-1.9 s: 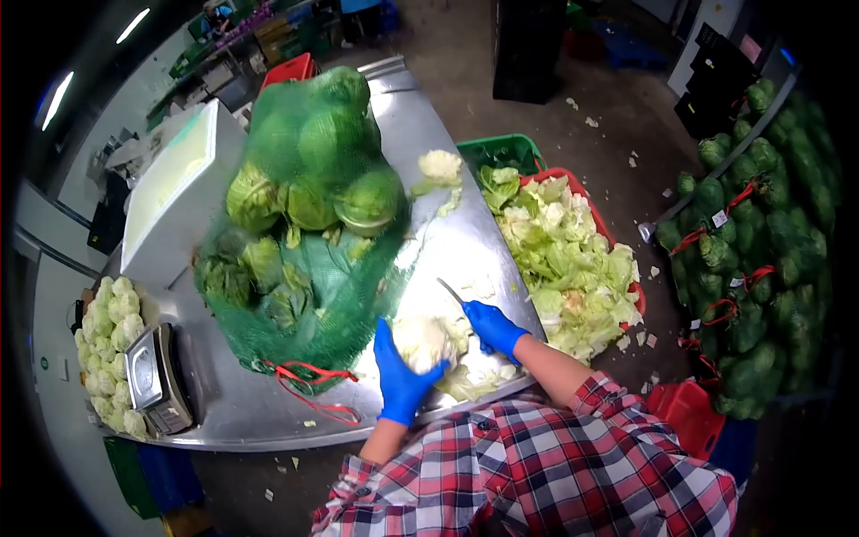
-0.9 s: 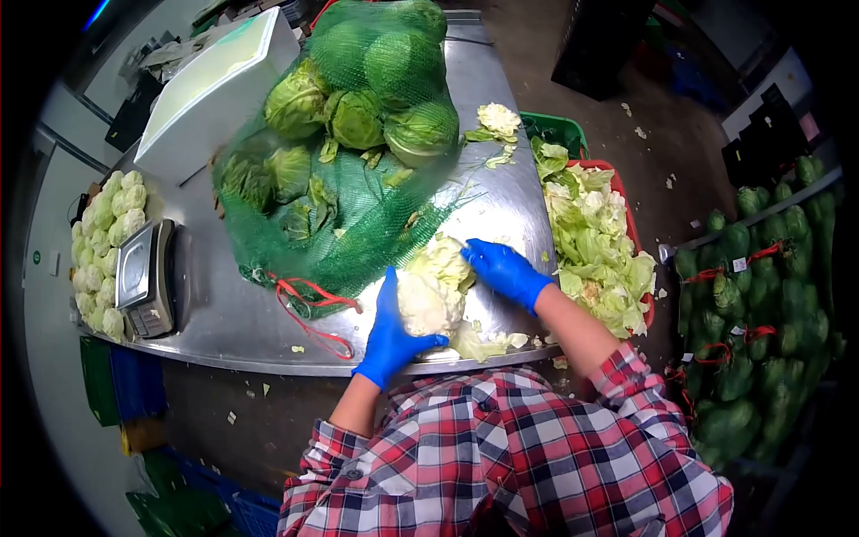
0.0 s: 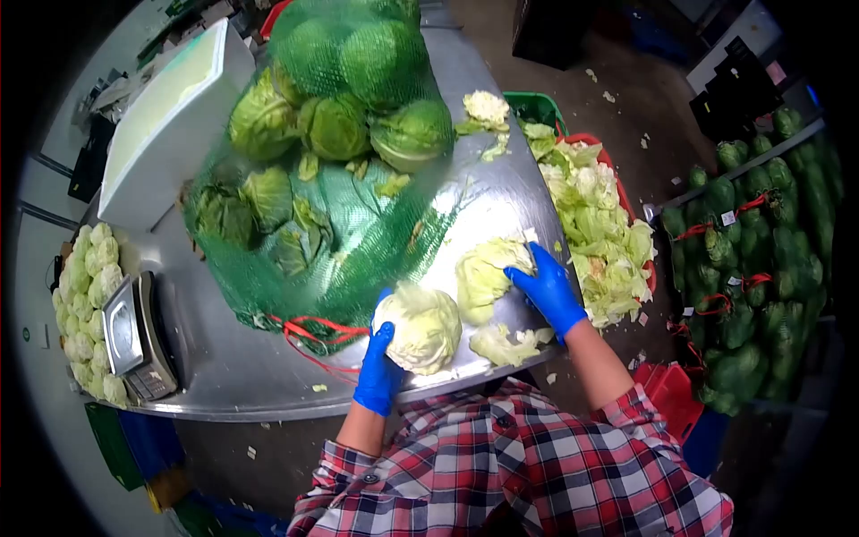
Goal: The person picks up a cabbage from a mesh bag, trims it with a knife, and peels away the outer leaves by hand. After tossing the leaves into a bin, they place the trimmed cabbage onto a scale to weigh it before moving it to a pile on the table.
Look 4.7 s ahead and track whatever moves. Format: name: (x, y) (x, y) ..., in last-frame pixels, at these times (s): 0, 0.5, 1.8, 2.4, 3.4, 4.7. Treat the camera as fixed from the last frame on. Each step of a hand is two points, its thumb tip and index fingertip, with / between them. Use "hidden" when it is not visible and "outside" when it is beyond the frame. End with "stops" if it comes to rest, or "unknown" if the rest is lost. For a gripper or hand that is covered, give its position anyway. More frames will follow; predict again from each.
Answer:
curved knife with wooden handle: (490, 244) (504, 227) (212, 456) (128, 372) (117, 320) (105, 443)
pale trimmed cabbage: (419, 329) (416, 338) (211, 473) (126, 387) (105, 340) (113, 461)
left hand: (387, 326)/(396, 306) (388, 354)/(373, 301) (201, 486)/(197, 463) (122, 401)/(114, 392) (97, 380)/(98, 368) (115, 470)/(110, 455)
right hand: (509, 269)/(522, 250) (482, 272)/(478, 229) (212, 476)/(208, 447) (129, 392)/(127, 364) (113, 325)/(119, 316) (110, 454)/(110, 449)

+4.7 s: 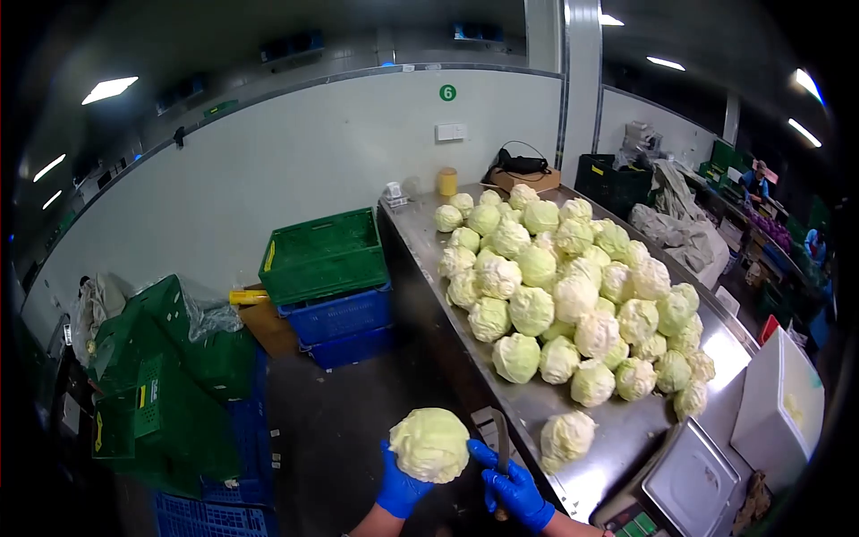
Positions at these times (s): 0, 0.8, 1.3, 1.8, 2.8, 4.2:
curved knife with wooden handle: (503, 459) (481, 267) (512, 281) (525, 390) (598, 330) (548, 409)
pale trimmed cabbage: (429, 444) (411, 248) (466, 194) (471, 189) (486, 177) hidden
whitish trimmed cabbage: (566, 438) (566, 438) (566, 438) (566, 438) (587, 322) hidden
left hand: (391, 430)/(429, 421) (394, 240)/(413, 238) (470, 185)/(471, 186) (519, 179)/(527, 176) (584, 303)/(598, 330) (567, 203)/(576, 190)
right hand: (485, 480)/(477, 456) (469, 268)/(463, 266) (505, 273)/(507, 275) (541, 385)/(551, 387) (590, 318)/(627, 328) (542, 393)/(555, 395)

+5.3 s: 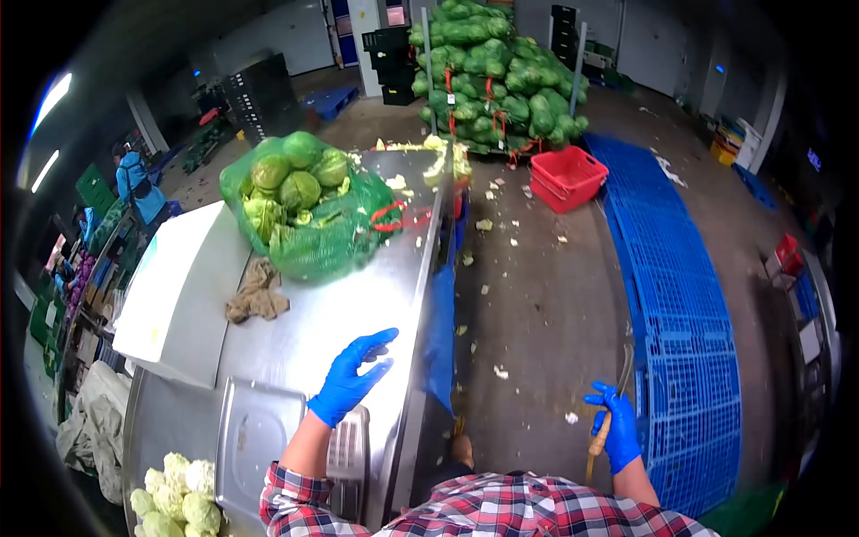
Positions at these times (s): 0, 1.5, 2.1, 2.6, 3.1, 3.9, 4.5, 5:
curved knife with wooden handle: (612, 409) (482, 138) (453, 139) (428, 141) (414, 142) (401, 155) (408, 153) (417, 149)
large green cabbage: (263, 216) (263, 216) (262, 213) (290, 186) (352, 195) (408, 175) (406, 164) (406, 164)
left hand: (388, 364)/(390, 335) (297, 174)/(288, 175) (256, 202)/(245, 205) (284, 174)/(276, 174) (338, 185)/(325, 197) (405, 155)/(387, 175) (412, 141)/(387, 155) (409, 146)/(386, 154)
right hand: (610, 393)/(598, 387) (477, 137)/(475, 141) (437, 134)/(437, 138) (426, 143)/(423, 151) (410, 142)/(404, 149) (408, 152)/(409, 160) (410, 154)/(411, 159) (421, 148)/(413, 149)

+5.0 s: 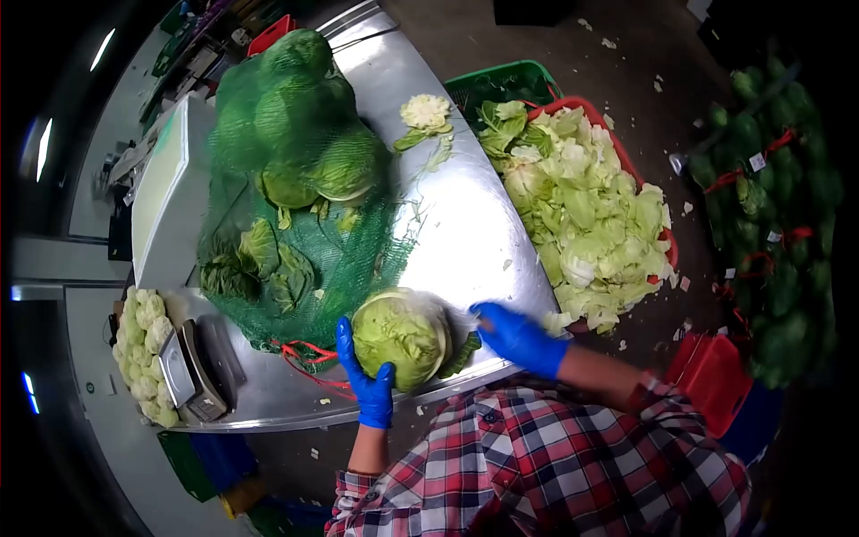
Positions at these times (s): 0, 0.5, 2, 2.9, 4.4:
curved knife with wooden handle: (475, 320) (446, 331) (441, 313) (437, 257) (442, 244)
large green cabbage: (400, 340) (390, 333) (413, 325) (397, 353) (405, 328)
bunch of light green cabbage leaves: hidden hidden hidden (381, 278) (381, 248)
left hand: (392, 362)/(345, 327) (380, 346)/(340, 319) (418, 322)/(368, 287) (384, 364)/(348, 328) (377, 349)/(360, 324)
right hand: (481, 330)/(474, 309) (449, 344)/(454, 336) (445, 326)/(446, 275) (443, 277)/(446, 253) (426, 263)/(445, 244)

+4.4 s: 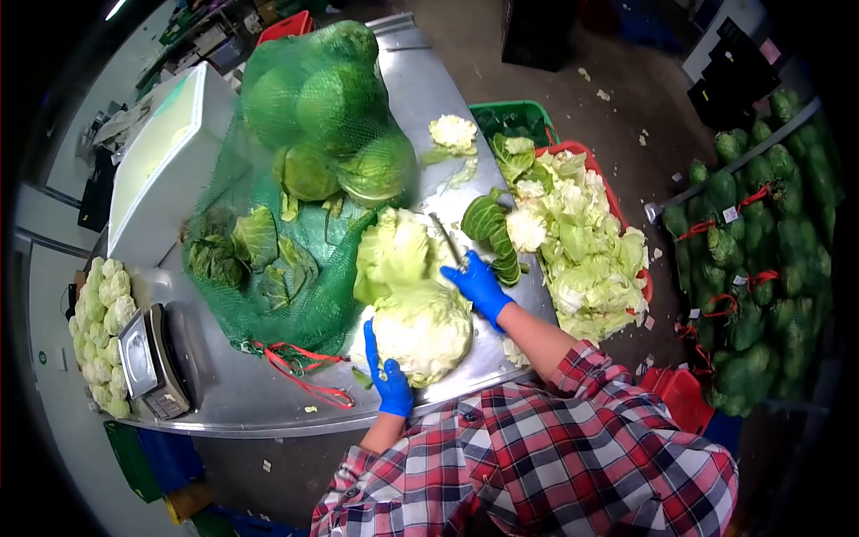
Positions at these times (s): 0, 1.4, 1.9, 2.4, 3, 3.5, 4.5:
curved knife with wooden handle: (458, 258) (481, 263) (492, 260) (477, 309) (463, 267) (471, 265) (409, 264)
large green cabbage: (420, 334) (465, 324) (421, 341) (423, 308) (418, 290) (442, 297) (402, 302)
bunch of light green cabbage leaves: (400, 254) (437, 247) (429, 245) (440, 240) stops
left hand: (392, 352)/(371, 326) (485, 342)/(442, 289) (419, 367)/(361, 341) (428, 320)/(367, 281) (423, 286)/(372, 269) (455, 300)/(401, 258) (404, 305)/(353, 287)
right hand: (443, 273)/(457, 259) (479, 311)/(473, 272) (475, 252)/(471, 242) (477, 323)/(476, 304) (465, 277)/(465, 274) (475, 282)/(475, 276) (412, 270)/(414, 254)

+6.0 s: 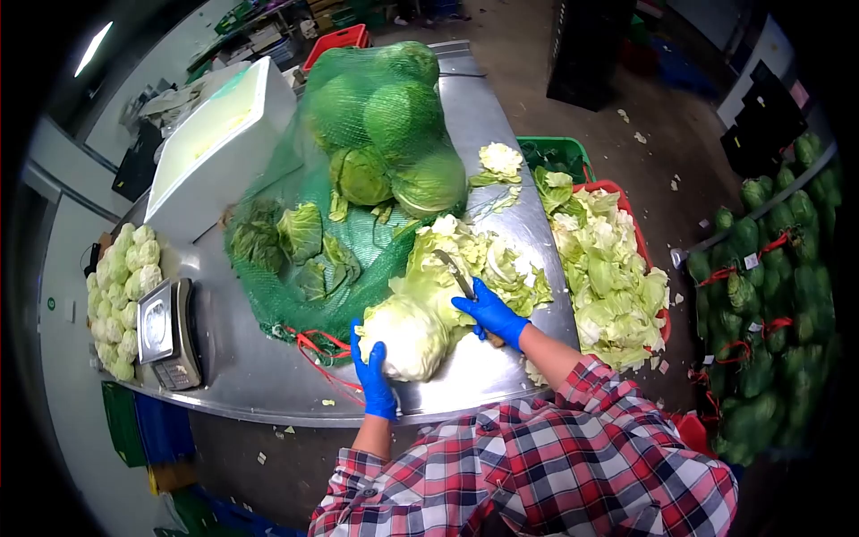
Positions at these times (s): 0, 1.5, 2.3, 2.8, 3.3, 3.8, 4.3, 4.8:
curved knife with wooden handle: (468, 293) (502, 313) (474, 319) (498, 329) (490, 336) (506, 343) (506, 275) (467, 321)
large green cabbage: (404, 337) (458, 364) (459, 365) (455, 359) (466, 341) (453, 357) (430, 359) (430, 360)
bunch of light green cabbage leaves: (470, 264) (475, 272) (480, 274) (480, 274) (480, 274) (480, 274) (476, 287) (481, 277)
left hand: (382, 346)/(364, 323) (456, 363)/(430, 326) (449, 367)/(428, 327) (417, 362)/(444, 358) (488, 363)/(423, 313) (451, 357)/(416, 323) (407, 357)/(408, 340) (401, 362)/(414, 349)
right hand: (454, 301)/(465, 277) (500, 316)/(499, 289) (467, 324)/(464, 311) (495, 341)/(487, 314) (498, 346)/(500, 301) (477, 343)/(499, 302) (484, 287)/(505, 241) (459, 328)/(456, 321)

